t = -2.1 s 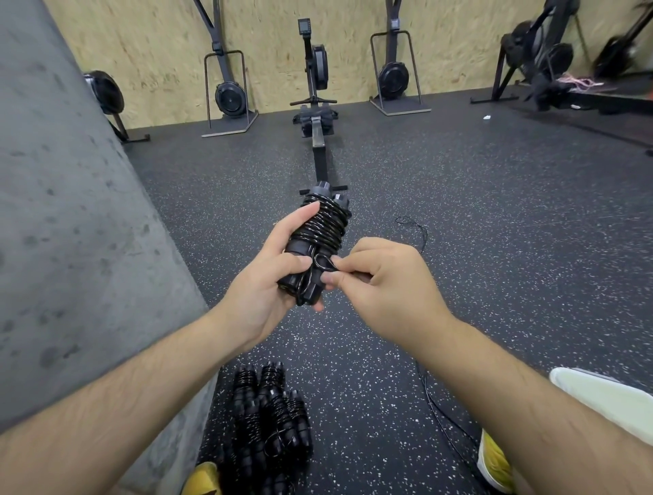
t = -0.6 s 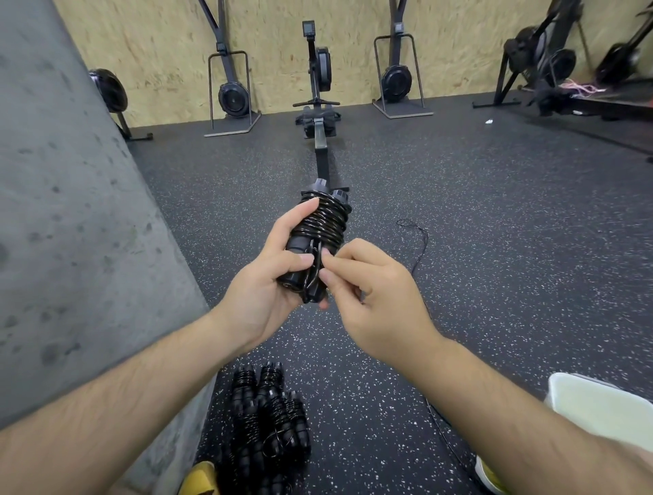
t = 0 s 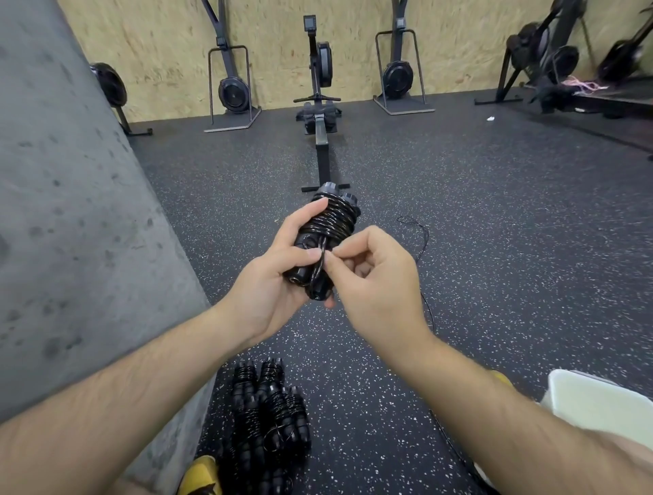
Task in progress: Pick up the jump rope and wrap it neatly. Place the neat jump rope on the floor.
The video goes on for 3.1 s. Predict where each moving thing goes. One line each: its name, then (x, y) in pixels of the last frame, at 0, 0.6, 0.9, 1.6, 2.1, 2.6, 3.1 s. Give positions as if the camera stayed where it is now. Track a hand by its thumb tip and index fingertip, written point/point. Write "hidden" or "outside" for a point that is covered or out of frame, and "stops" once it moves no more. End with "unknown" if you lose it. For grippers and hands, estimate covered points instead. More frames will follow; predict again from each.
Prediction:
black jump rope: (322, 240) (323, 286) (323, 285) (289, 262) (266, 342) (272, 394) (292, 405)
left hand: (321, 260)/(335, 207) (330, 290)/(349, 256) (335, 293)/(347, 257) (304, 301)/(303, 248) (275, 376)/(258, 331) (268, 417)/(259, 387) (284, 407)/(285, 388)
right hand: (330, 255)/(336, 259) (334, 276)/(318, 268) (336, 290)/(320, 262) (291, 279)/(307, 260) (258, 356)/(271, 344) (263, 409)/(273, 398) (293, 393)/(294, 398)

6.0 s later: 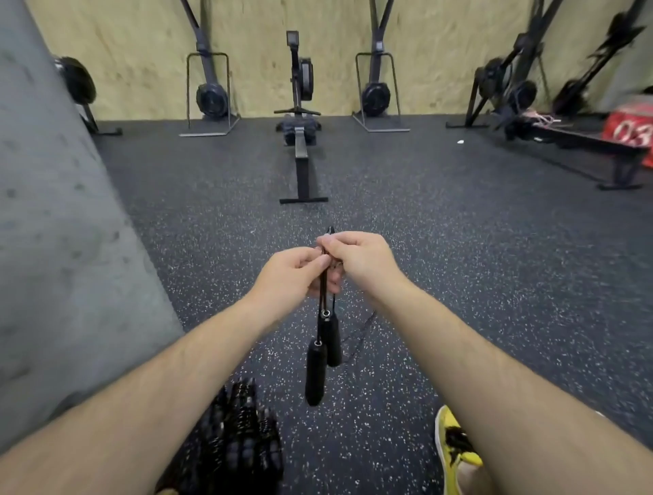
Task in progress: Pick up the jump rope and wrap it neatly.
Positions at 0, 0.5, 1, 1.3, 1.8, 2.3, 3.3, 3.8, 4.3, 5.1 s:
black jump rope: (323, 342) (315, 334) (309, 324) (313, 326) (306, 321) (312, 319) (319, 278) (321, 273) (315, 265) (303, 242)
left hand: (324, 260)/(336, 268) (311, 245)/(320, 248) (300, 234)/(306, 242) (309, 251)/(316, 253) (306, 241)/(308, 249) (283, 234)/(280, 247) (315, 302)/(299, 252) (323, 300)/(314, 249) (327, 296)/(309, 240) (298, 273)/(286, 218)

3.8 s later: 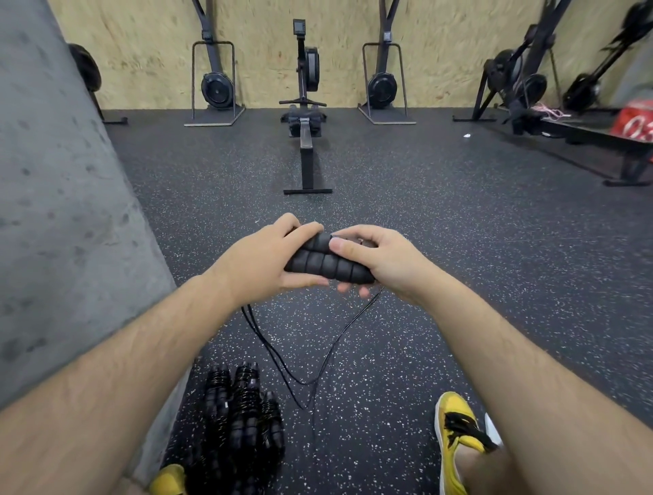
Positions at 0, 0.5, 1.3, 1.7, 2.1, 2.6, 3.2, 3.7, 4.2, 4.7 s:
black jump rope: (324, 258) (319, 250) (296, 228) (269, 260) (283, 254) (286, 250) (281, 257) (295, 278) (302, 247) (300, 250)
left hand: (327, 280)/(319, 231) (331, 275)/(314, 223) (304, 252)/(293, 199) (270, 278)/(273, 228) (283, 274)/(281, 222) (286, 267)/(282, 219) (281, 275)/(275, 229) (297, 295)/(296, 249) (304, 268)/(293, 218) (312, 271)/(291, 211)
right hand: (333, 243)/(331, 241) (333, 268)/(332, 238) (230, 288)/(224, 298) (317, 257)/(319, 263) (327, 258)/(330, 266) (309, 256)/(325, 257) (309, 247)/(320, 248) (329, 240)/(333, 247) (336, 207)/(327, 240) (312, 214)/(332, 240)

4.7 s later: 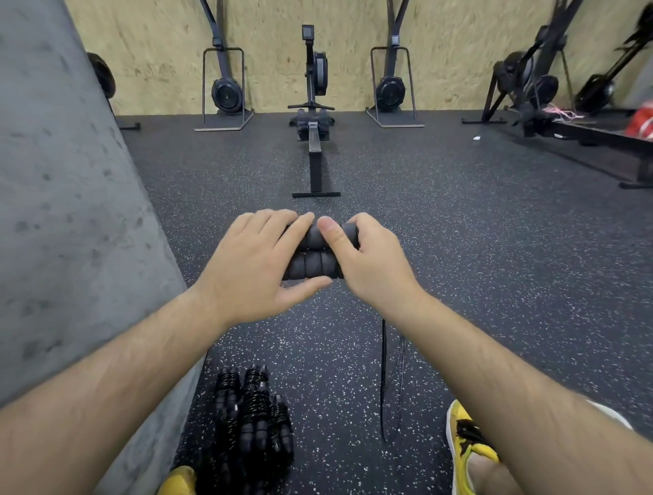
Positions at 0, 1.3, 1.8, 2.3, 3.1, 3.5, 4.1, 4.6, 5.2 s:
black jump rope: (313, 253) (323, 268) (283, 235) (301, 276) (311, 249) (295, 253) (335, 297) (314, 249) (306, 274)
left hand: (325, 275)/(304, 215) (333, 294)/(318, 243) (292, 253)/(270, 212) (307, 295)/(292, 255) (315, 268)/(307, 219) (296, 274)/(288, 231) (331, 320)/(338, 265) (308, 272)/(306, 219) (297, 292)/(306, 251)
right hand: (326, 217)/(345, 244) (347, 246)/(337, 262) (317, 265)/(311, 291) (341, 245)/(344, 261) (320, 268)/(316, 292) (319, 281)/(323, 303) (348, 258)/(347, 267) (313, 273)/(309, 300) (331, 265)/(337, 270)

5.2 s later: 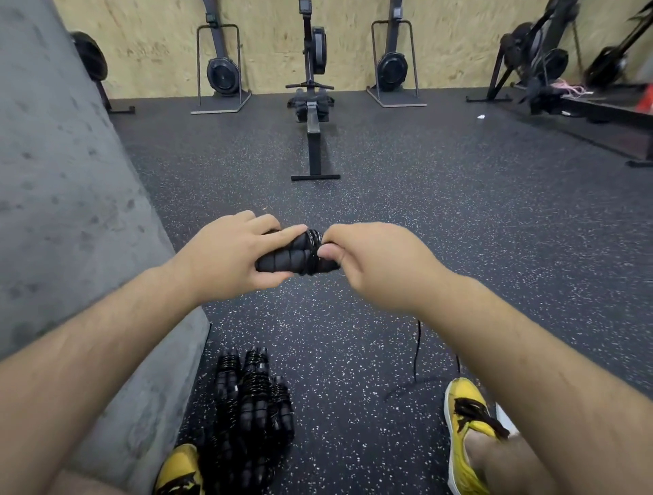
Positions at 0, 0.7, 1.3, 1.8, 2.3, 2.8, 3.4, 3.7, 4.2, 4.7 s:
black jump rope: (298, 253) (336, 275) (284, 222) (318, 281) (342, 246) (297, 232) (345, 281) (350, 256) (299, 237) (339, 282)
left hand: (289, 272)/(298, 230) (315, 303)/(333, 241) (274, 248)/(271, 197) (300, 300)/(317, 252) (331, 284)/(327, 231) (287, 262)/(282, 218) (324, 326)/(324, 267) (333, 298)/(319, 250) (277, 270)/(273, 228) (310, 307)/(309, 267)
right hand: (323, 242)/(330, 248) (343, 230)/(345, 243) (295, 269)/(293, 296) (330, 240)/(331, 243) (350, 248)/(331, 255) (296, 270)/(309, 294) (344, 226)/(345, 233) (358, 267)/(351, 265) (289, 281)/(306, 302) (323, 231)/(327, 237)

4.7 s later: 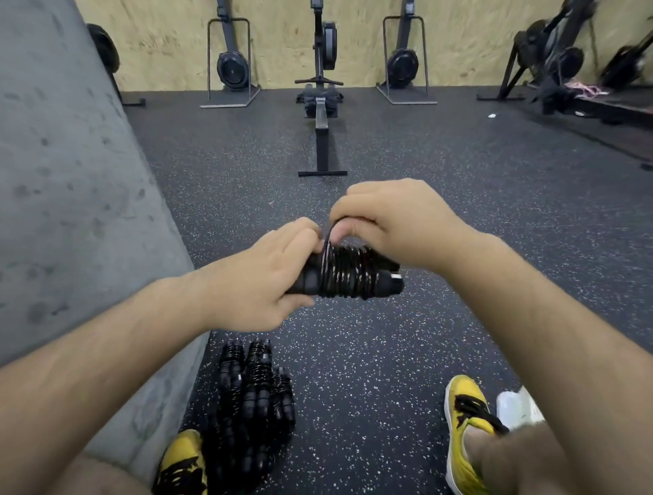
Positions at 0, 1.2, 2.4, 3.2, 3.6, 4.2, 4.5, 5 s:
black jump rope: (344, 272) (288, 189) (289, 174) (299, 170) (304, 173) (299, 167) (309, 176) (306, 172)
left hand: (315, 296)/(315, 256) (291, 214)/(297, 162) (273, 174)/(288, 139) (275, 166)/(295, 131) (282, 167)/(302, 134) (278, 164)/(297, 128) (290, 174)/(305, 140) (289, 173)/(304, 136)
right hand: (329, 221)/(333, 228) (293, 236)/(290, 221) (321, 190)/(327, 156) (330, 209)/(323, 211) (327, 207)/(321, 206) (328, 209)/(320, 213) (332, 209)/(324, 216) (322, 201)/(313, 204)

